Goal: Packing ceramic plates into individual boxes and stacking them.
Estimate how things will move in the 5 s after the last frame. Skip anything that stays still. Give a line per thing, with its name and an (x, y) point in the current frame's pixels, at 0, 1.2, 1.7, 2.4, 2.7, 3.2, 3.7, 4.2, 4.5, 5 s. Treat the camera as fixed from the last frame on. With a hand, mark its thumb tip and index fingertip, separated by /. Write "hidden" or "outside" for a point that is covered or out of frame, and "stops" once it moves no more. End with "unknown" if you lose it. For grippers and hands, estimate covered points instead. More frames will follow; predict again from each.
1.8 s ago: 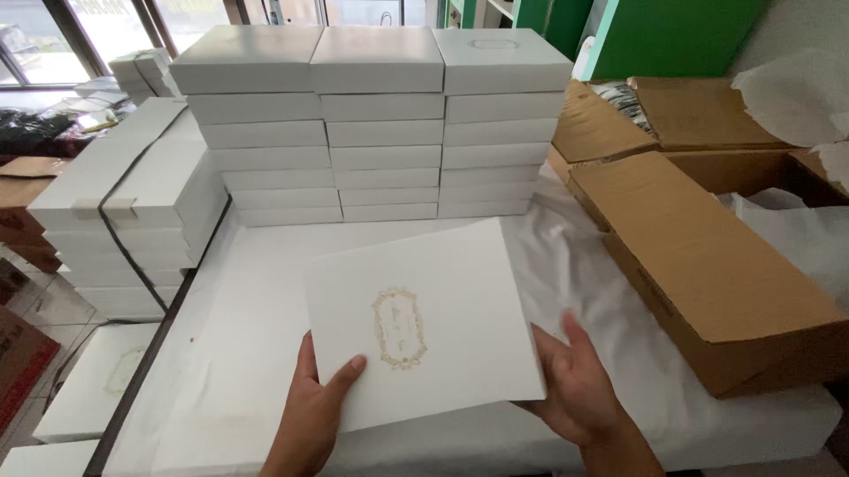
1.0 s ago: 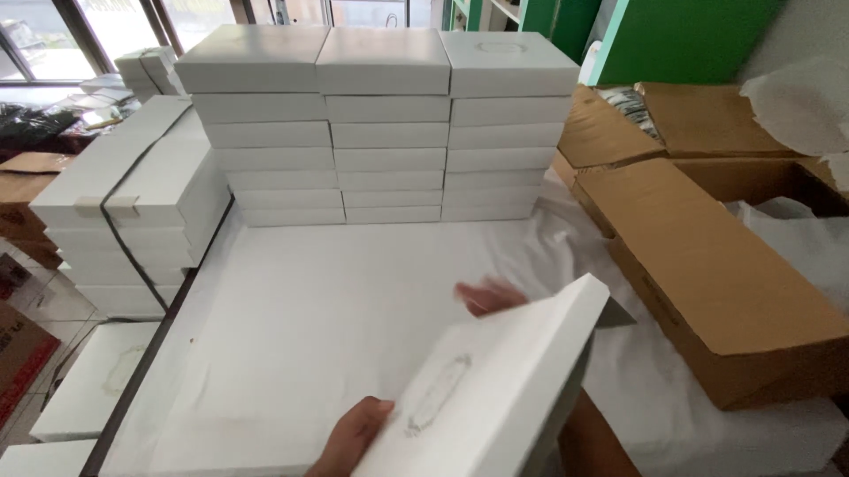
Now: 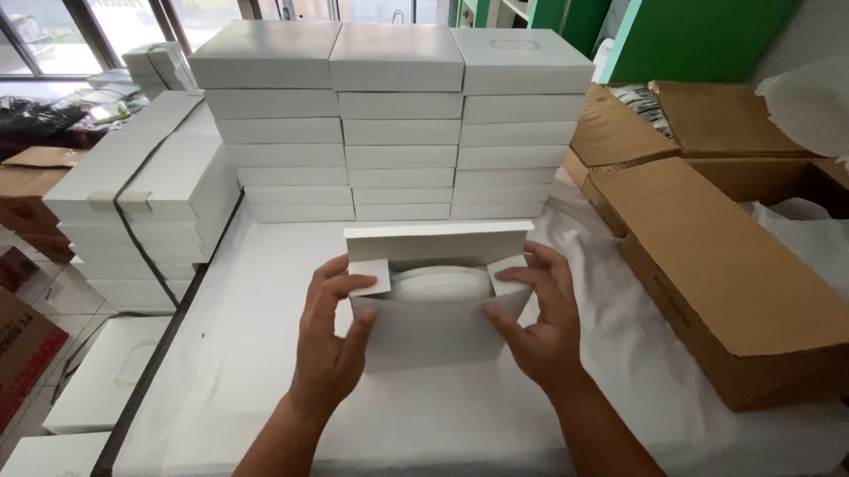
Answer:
white box with gold emblem: (435, 305) (441, 319) stops
left hand: (370, 309)/(373, 283) (368, 293)/(380, 285) (353, 301)/(377, 289) (390, 336)/(382, 287) (351, 294)/(370, 282) (357, 291)/(369, 282) (366, 292)/(373, 285) (356, 294)/(370, 292) (365, 290)/(373, 287) (383, 315)/(369, 301)
right hand: (487, 305)/(500, 278) (536, 286)/(522, 278) (541, 291)/(513, 285) (539, 287)/(513, 275) (538, 285)/(513, 274) (534, 278)/(509, 267) (535, 271)/(509, 263) (534, 270)/(508, 265) (532, 270)/(509, 263) (526, 281)/(514, 267)

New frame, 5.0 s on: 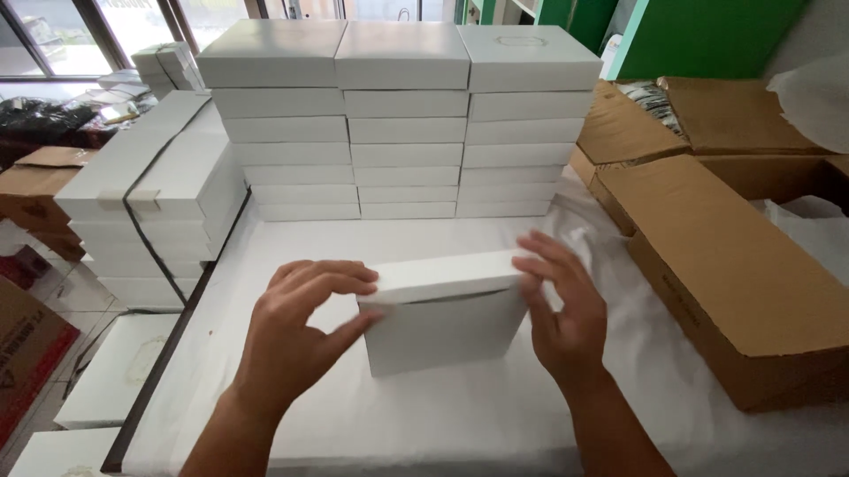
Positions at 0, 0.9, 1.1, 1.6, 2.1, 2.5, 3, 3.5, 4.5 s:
left hand: (384, 313)/(370, 299) (357, 304)/(346, 291) (356, 308)/(350, 301) (357, 302)/(353, 298) (361, 301)/(357, 298) (379, 302)/(349, 283) (406, 317)/(376, 261) (420, 312)/(344, 246) (406, 313)/(363, 252)
right hand: (526, 279)/(514, 266) (399, 289)/(394, 286) (382, 285)/(402, 298) (367, 284)/(383, 296) (373, 289)/(387, 299) (364, 291)/(377, 284) (364, 288)/(365, 276) (373, 297)/(351, 257) (382, 273)/(380, 276)

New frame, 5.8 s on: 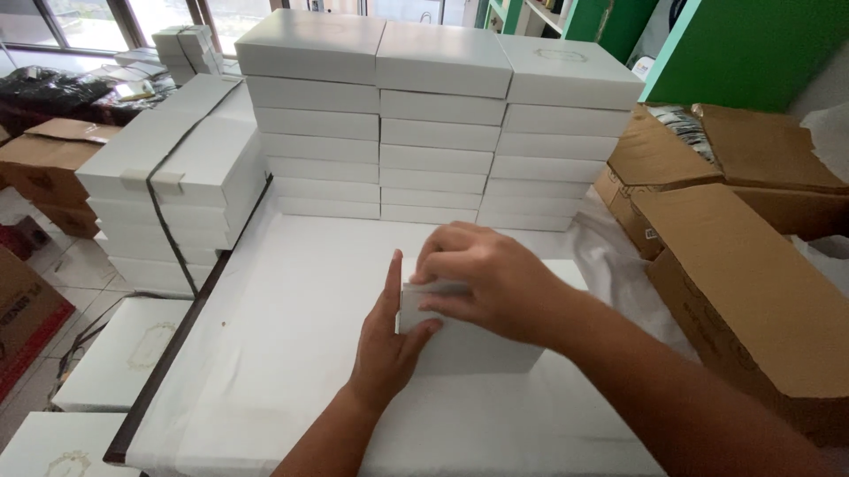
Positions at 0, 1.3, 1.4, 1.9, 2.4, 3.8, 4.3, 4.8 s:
left hand: (435, 320)/(394, 254) (418, 310)/(418, 295) (420, 310)/(423, 270) (414, 313)/(412, 282) (402, 301)/(408, 307) (412, 322)/(401, 304) stops
right hand: (421, 305)/(423, 289) (560, 299)/(591, 292) (556, 300)/(585, 285) (544, 308)/(564, 292) (429, 343)/(443, 334) (453, 280)/(437, 273) (459, 303)/(446, 294) (456, 304)/(448, 294)

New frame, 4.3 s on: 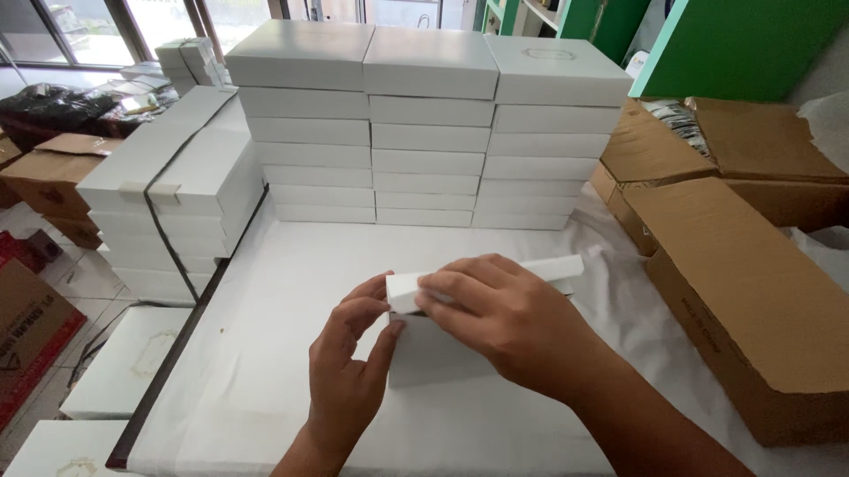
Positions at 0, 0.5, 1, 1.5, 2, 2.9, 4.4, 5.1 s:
left hand: (396, 325)/(389, 309) (394, 323)/(387, 306) (393, 322)/(388, 310) (394, 323)/(390, 306) (391, 319)/(389, 297) (466, 322)/(456, 290) (495, 295)/(500, 271) (516, 308)/(549, 268)
right hand: (440, 309)/(428, 300) (437, 310)/(430, 299) (439, 308)/(422, 305) (401, 296)/(409, 300) (413, 299)/(409, 312) (576, 290)/(574, 285) (569, 291)/(568, 297) (532, 298)/(543, 277)

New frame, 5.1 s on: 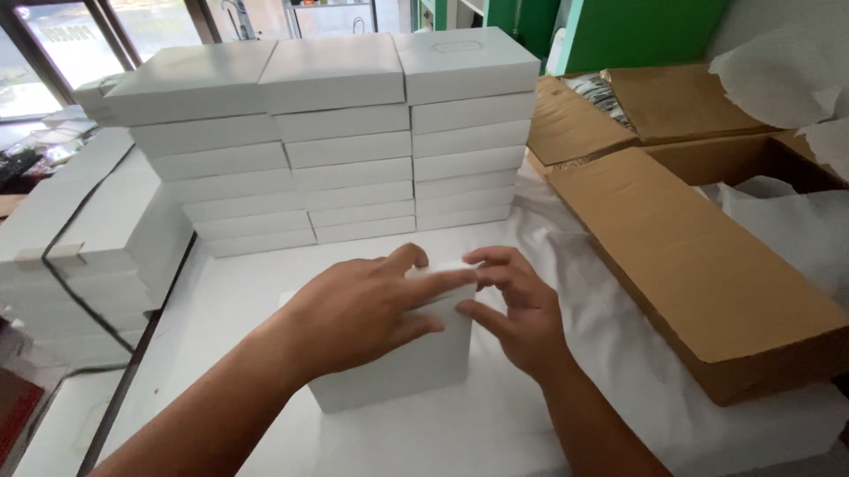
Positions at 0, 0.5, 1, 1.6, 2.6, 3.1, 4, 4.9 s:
white box with gold emblem: (389, 341) (397, 331) (400, 334) (397, 336) (400, 335) (405, 335) (372, 350) (407, 413)
left hand: (435, 321)/(466, 273) (441, 305)/(477, 275) (440, 295)/(466, 285) (419, 274)/(402, 308) (450, 315)/(463, 288) (400, 335)/(397, 318) (310, 342)/(304, 344) (276, 415)/(296, 404)
right hand: (457, 305)/(465, 281) (469, 305)/(475, 289) (470, 306)/(477, 289) (476, 302)/(478, 290) (487, 290)/(488, 294) (479, 306)/(480, 304) (317, 330)/(336, 347) (522, 345)/(457, 350)

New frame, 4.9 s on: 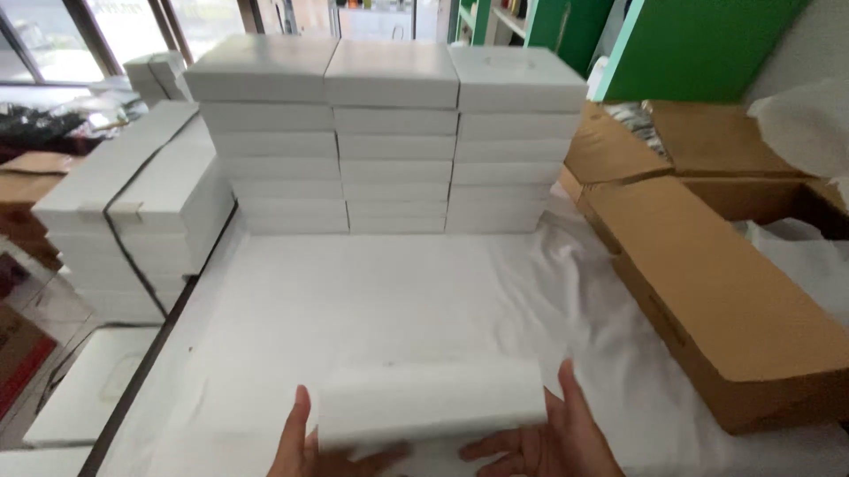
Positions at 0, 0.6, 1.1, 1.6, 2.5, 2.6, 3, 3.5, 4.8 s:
white box with gold emblem: (430, 404) (452, 289) (524, 35) (523, 40) (491, 45) hidden hidden hidden hidden
white box with gold emblem: (40, 465) (40, 465) (40, 465) (40, 465) (40, 465) (40, 465) (40, 465) outside (92, 445)
left hand: (306, 389)/(320, 383) (379, 347)/(386, 273) (360, 286)/(370, 295) (366, 289)/(377, 304) (375, 301)/(376, 313) (365, 293)/(368, 308) (159, 319)/(163, 336) outside outside
right hand: (550, 351)/(480, 351) (545, 343)/(534, 316) (629, 59)/(617, 59) (596, 30)/(596, 40) unknown

